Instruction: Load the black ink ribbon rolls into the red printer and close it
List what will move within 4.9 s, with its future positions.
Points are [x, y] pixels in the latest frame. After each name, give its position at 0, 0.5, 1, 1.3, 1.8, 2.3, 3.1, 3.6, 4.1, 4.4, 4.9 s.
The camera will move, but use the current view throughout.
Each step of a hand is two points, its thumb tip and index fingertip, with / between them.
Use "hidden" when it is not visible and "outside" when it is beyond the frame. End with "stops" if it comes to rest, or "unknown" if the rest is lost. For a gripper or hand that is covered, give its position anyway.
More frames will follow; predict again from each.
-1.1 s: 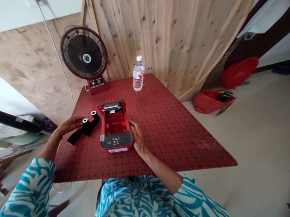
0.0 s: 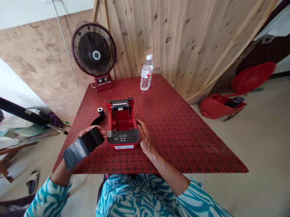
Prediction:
black ribbon roll with white core: [94, 137] [106, 150] [121, 122] [123, 121] [122, 126] [125, 126] [123, 126] hidden hidden hidden hidden
left hand: [92, 127]/[99, 129] [97, 135]/[113, 138] [123, 125]/[126, 116] [124, 122]/[127, 117] [121, 124]/[124, 121] [125, 136]/[125, 130] [124, 145]/[128, 145] [125, 147]/[128, 144] [117, 143]/[115, 128] [118, 146]/[115, 129] [107, 131]/[106, 122]
right hand: [138, 125]/[134, 120] [138, 125]/[134, 120] [138, 125]/[133, 120] [138, 125]/[133, 119] [138, 125]/[133, 119] [138, 125]/[134, 119] [138, 119]/[135, 114] [136, 112]/[130, 115] [134, 120]/[130, 116] [135, 121]/[130, 115] [140, 123]/[135, 118]

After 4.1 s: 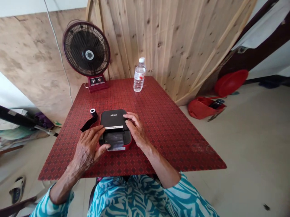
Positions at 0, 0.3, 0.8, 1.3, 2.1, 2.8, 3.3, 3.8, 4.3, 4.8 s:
black ribbon roll with white core: hidden hidden hidden hidden [115, 121] [115, 121] [110, 120] [81, 112] hidden hidden
black ribbon roll with white core: [94, 113] [94, 113] [94, 113] [94, 113] [94, 113] [94, 113] [94, 113] [94, 113] [94, 113] [84, 112]
left hand: [109, 145]/[107, 129] [110, 148]/[107, 131] [99, 133]/[98, 124] [102, 135]/[103, 121] [105, 130]/[107, 126] [112, 125]/[115, 120] [108, 125]/[112, 117] [82, 113]/[79, 110] [89, 115]/[91, 108] [85, 112]/[83, 109]
right hand: [127, 121]/[123, 117] [127, 122]/[122, 116] [132, 124]/[128, 119] [130, 126]/[126, 121] stops

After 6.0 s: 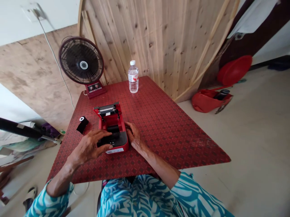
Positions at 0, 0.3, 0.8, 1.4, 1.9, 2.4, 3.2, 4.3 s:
black ribbon roll with white core: [112, 130] [112, 130] [112, 130] [112, 130] [112, 130] [112, 130] [112, 130] [86, 115]
left hand: [110, 145]/[112, 134] [110, 141]/[113, 141] [109, 149]/[113, 145] [107, 145]/[104, 132] [94, 142]/[98, 132] [100, 137]/[99, 127] [100, 137]/[100, 126] [87, 118]/[87, 107]
right hand: [127, 129]/[122, 123] [127, 125]/[124, 120] [124, 110]/[117, 114] [125, 126]/[120, 123] [126, 127]/[122, 121] [128, 131]/[125, 126] stops

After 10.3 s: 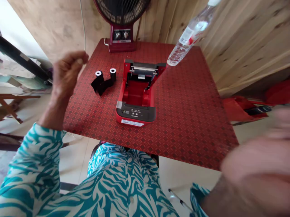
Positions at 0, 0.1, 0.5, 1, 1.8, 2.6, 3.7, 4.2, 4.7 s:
black ribbon roll with white core: [100, 77] [100, 77] [99, 78] [133, 93] [135, 101] [138, 100] hidden hidden hidden

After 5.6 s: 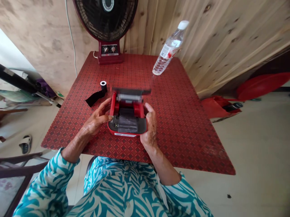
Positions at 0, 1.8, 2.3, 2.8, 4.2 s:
black ribbon roll with white core: [127, 112] [125, 110] [81, 77] [92, 86] [99, 87]
black ribbon roll with white core: [104, 87] [104, 87] [104, 87] [104, 87] [131, 107]
left hand: [112, 118]/[114, 99] [127, 113]/[131, 113] [86, 80]/[82, 73] [92, 87]/[92, 83] [128, 108]/[131, 104]

